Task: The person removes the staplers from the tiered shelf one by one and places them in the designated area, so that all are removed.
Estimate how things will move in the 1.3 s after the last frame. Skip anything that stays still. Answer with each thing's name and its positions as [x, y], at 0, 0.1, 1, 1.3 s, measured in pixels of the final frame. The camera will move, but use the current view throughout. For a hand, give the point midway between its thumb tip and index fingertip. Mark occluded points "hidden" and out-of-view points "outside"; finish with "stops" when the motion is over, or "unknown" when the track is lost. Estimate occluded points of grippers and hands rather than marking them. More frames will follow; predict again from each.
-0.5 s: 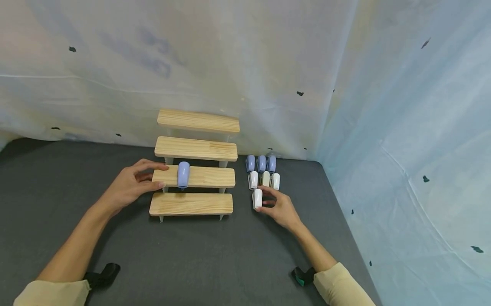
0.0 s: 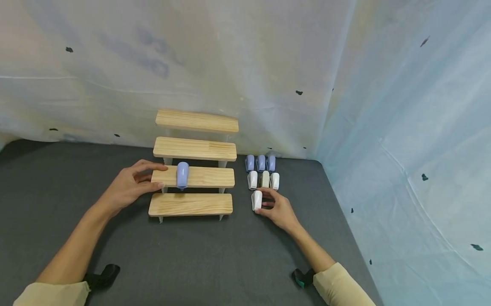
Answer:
right hand: [254, 201] [253, 201] [248, 187] [237, 184]

